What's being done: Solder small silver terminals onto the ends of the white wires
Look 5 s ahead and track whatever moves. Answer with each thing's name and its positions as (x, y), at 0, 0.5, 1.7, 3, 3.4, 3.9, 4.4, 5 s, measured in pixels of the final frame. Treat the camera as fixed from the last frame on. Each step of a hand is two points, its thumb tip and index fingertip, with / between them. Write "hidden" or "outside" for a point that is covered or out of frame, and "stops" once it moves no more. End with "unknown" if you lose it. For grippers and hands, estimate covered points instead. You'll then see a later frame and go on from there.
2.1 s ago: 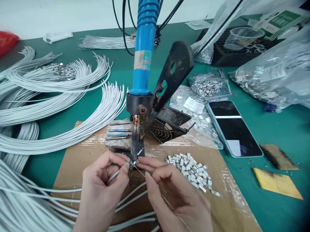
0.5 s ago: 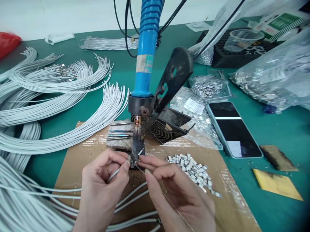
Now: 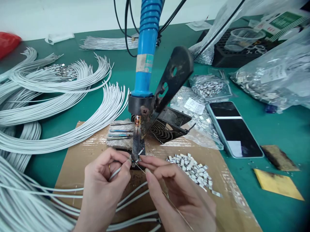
right hand: (148, 170)/(151, 186) (147, 171)/(148, 186) (146, 169)/(148, 184) (147, 169)/(147, 182) (146, 169)/(146, 182) (146, 169)/(146, 183) (145, 169)/(146, 181) (146, 169)/(146, 181)

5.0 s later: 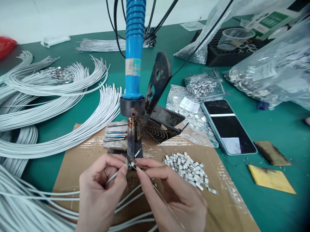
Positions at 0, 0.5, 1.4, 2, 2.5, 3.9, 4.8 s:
thin solder wire: (160, 195) (161, 195) (160, 198) (161, 199) (160, 197) (160, 198) (168, 201)
white wire with silver terminal: (112, 177) (113, 178) (112, 178) (112, 177) (111, 176) (112, 176) (116, 188)
small gray finger pad: hidden hidden hidden hidden hidden (126, 159) (131, 172)
left hand: (128, 166)/(126, 172) (129, 168)/(128, 172) (127, 167)/(126, 173) (129, 166)/(128, 172) (131, 163)/(125, 169) (130, 161)/(126, 167) (133, 174)/(129, 181)
right hand: (141, 170)/(141, 181) (141, 169)/(140, 180) (141, 170)/(138, 178) (140, 170)/(139, 179) (140, 169)/(137, 176) (140, 171)/(138, 178) (162, 166)/(162, 172)

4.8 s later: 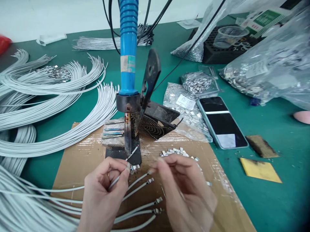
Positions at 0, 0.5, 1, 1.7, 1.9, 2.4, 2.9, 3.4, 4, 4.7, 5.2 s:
thin solder wire: (164, 191) (231, 212) (189, 207) (185, 216) (190, 219) (190, 216) (197, 225) outside outside (192, 214) (191, 226)
white wire with silver terminal: (114, 182) outside outside hidden hidden hidden hidden hidden hidden hidden hidden
white wire: (126, 160) (120, 167) (132, 225) (127, 204) (127, 207) (128, 218) (128, 213) (133, 213) (126, 212) (123, 201) (123, 201)
small silver terminal: hidden hidden hidden (144, 194) (145, 198) (150, 210) (149, 209) (151, 207) (147, 205) (144, 193) (144, 194)
small gray finger pad: (128, 166) (100, 166) outside (138, 222) (135, 226) outside hidden hidden hidden hidden hidden
left hand: (130, 168)/(127, 175) (108, 179)/(109, 175) (150, 216)/(146, 231) (147, 194)/(139, 209) (148, 197)/(139, 215) (154, 208)/(142, 222) (146, 206)/(143, 218) (143, 207)/(151, 217) (153, 202)/(141, 210) (144, 193)/(137, 199) (145, 194)/(137, 200)
right hand: (158, 160)/(158, 165) (192, 172)/(181, 171) (167, 175)/(165, 180) (145, 193)/(138, 191) (147, 196)/(141, 194) (145, 218)/(150, 213) (147, 212)/(151, 218) (157, 205)/(152, 219) (155, 204)/(146, 218) (152, 193)/(148, 193) (149, 200)/(146, 195)

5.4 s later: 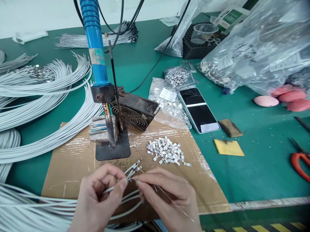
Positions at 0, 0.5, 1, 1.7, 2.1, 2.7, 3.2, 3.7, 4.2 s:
thin solder wire: (168, 196) (166, 200) (163, 197) (160, 196) (163, 196) (156, 198) (152, 201) (168, 184) (164, 184)
small silver terminal: (131, 179) (131, 180) (130, 178) (130, 177) (130, 179) (130, 179) (131, 179) (127, 174) (131, 172)
small gray finger pad: hidden hidden (117, 208) (116, 208) (115, 209) (115, 211) (121, 195) (126, 183) (127, 170)
left hand: (131, 179)/(125, 186) (132, 178)/(126, 185) (131, 176)/(124, 184) (133, 175)/(124, 184) (132, 176)/(124, 185) (134, 175)/(124, 186) (128, 172)/(124, 184) (131, 174)/(123, 180) (129, 175)/(125, 179)
right hand: (137, 181)/(131, 176) (137, 182)/(129, 177) (133, 181)/(128, 177) (139, 179)/(132, 175) (133, 180)/(128, 178) (138, 182)/(130, 183) (140, 185)/(130, 183) (140, 169)/(136, 167) (133, 168)/(127, 165)

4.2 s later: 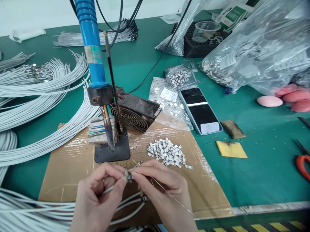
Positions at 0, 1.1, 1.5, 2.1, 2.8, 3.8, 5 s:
thin solder wire: (166, 191) (156, 185) (147, 179) (144, 173) (143, 173) (144, 176) (145, 175)
white wire: (109, 189) (103, 175) (99, 168) (96, 163) (97, 165) stops
small silver terminal: (130, 177) (125, 163) (119, 155) (114, 153) stops
small gray finger pad: (127, 175) (118, 161) (113, 154) (110, 149) (110, 150) stops
left hand: (129, 179)/(124, 184) (122, 164)/(117, 171) (116, 157)/(112, 164) (112, 151)/(111, 157) (108, 152)/(110, 159) (111, 155)/(109, 159) (112, 156)/(111, 161)
right hand: (133, 172)/(127, 170) (147, 161)/(139, 164) (133, 161)/(134, 174) (132, 157)/(133, 170) (131, 156)/(132, 170) stops

